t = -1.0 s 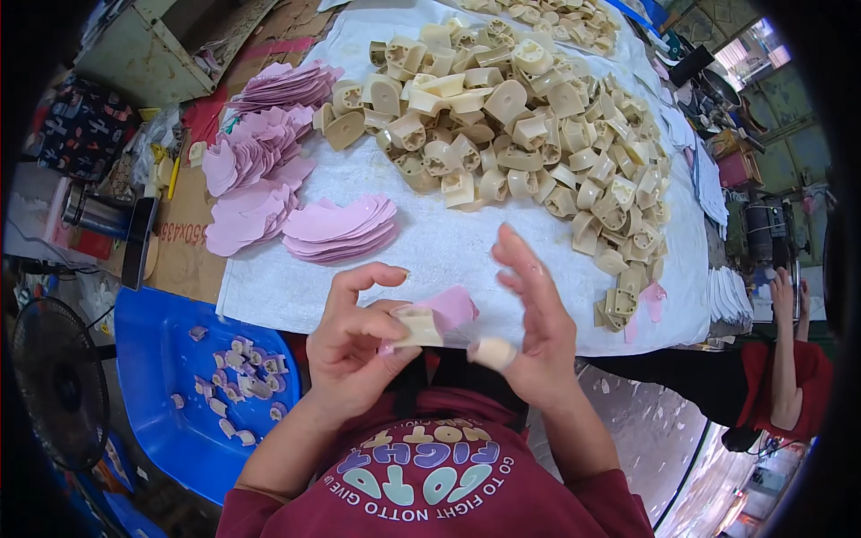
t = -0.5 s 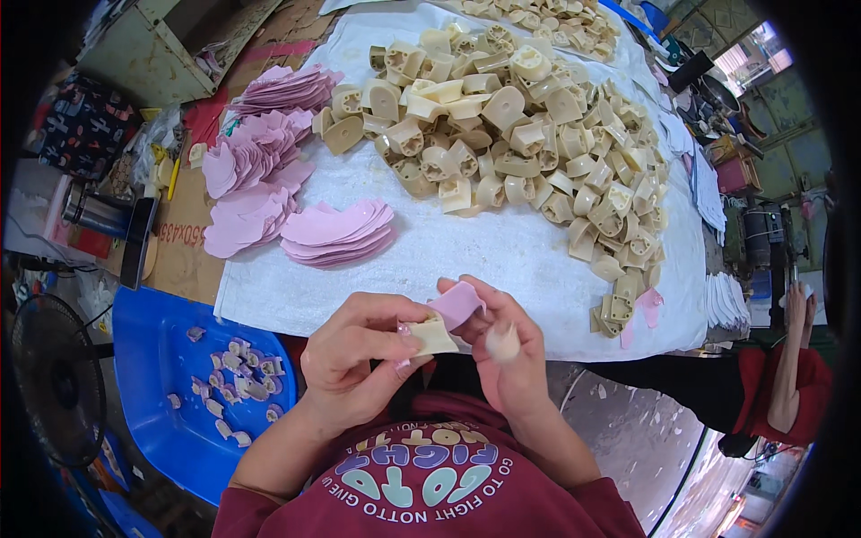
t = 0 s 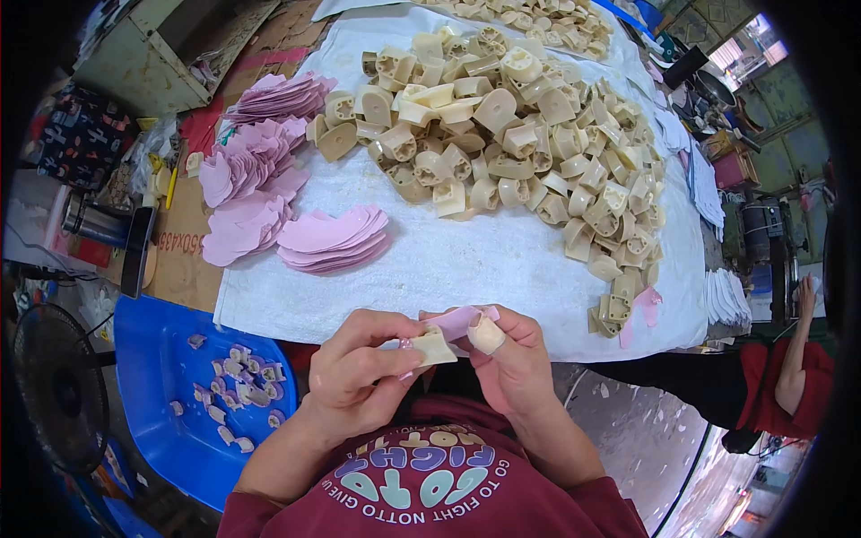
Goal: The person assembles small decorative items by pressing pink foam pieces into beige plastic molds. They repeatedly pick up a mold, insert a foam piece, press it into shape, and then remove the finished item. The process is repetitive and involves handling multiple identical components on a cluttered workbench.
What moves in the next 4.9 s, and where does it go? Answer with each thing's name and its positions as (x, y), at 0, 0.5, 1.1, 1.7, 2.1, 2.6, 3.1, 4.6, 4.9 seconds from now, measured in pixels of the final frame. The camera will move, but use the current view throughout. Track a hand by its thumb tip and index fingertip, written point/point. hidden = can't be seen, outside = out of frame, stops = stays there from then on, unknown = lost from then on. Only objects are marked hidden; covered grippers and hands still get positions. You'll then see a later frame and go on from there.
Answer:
beige plastic heel-shaped mold: (432, 348) (428, 327) (429, 319) (420, 319) (425, 308) (411, 320) (414, 313) (437, 325) (437, 316)
pink glittery foam piece: (456, 321) (439, 317) (459, 319) (431, 312) (415, 301) (399, 305) (396, 295) (428, 339) (436, 332)
left hand: (417, 364)/(419, 357) (416, 349)/(423, 336) (426, 318)/(431, 310) (421, 322)/(417, 312) (422, 314)/(414, 277) (380, 289)/(405, 255) (400, 289)/(399, 242) (431, 344)/(431, 301) (447, 332)/(427, 297)
right hand: (479, 325)/(448, 313) (466, 328)/(441, 311) (434, 329)/(439, 306) (446, 320)/(441, 306) (450, 314)/(448, 300) (421, 324)/(405, 279) (415, 318)/(398, 278) (453, 308)/(442, 302) (458, 293)/(442, 284)

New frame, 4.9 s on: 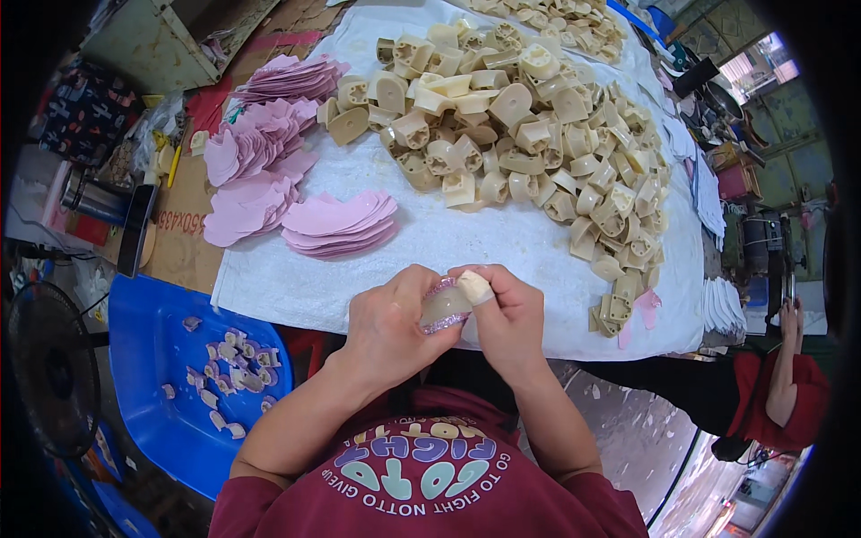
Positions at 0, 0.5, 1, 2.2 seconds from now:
beige plastic heel-shaped mold: (444, 305) (449, 292) (443, 288) (441, 302)
pink glittery foam piece: (441, 321) (448, 272) (441, 271) (441, 298)
left hand: (452, 322)/(434, 286) (461, 304)/(429, 277) (436, 290)/(428, 251) (445, 320)/(438, 292)
right hand: (466, 283)/(450, 273) (473, 280)/(455, 262) (467, 288)/(452, 268) (469, 297)/(468, 288)

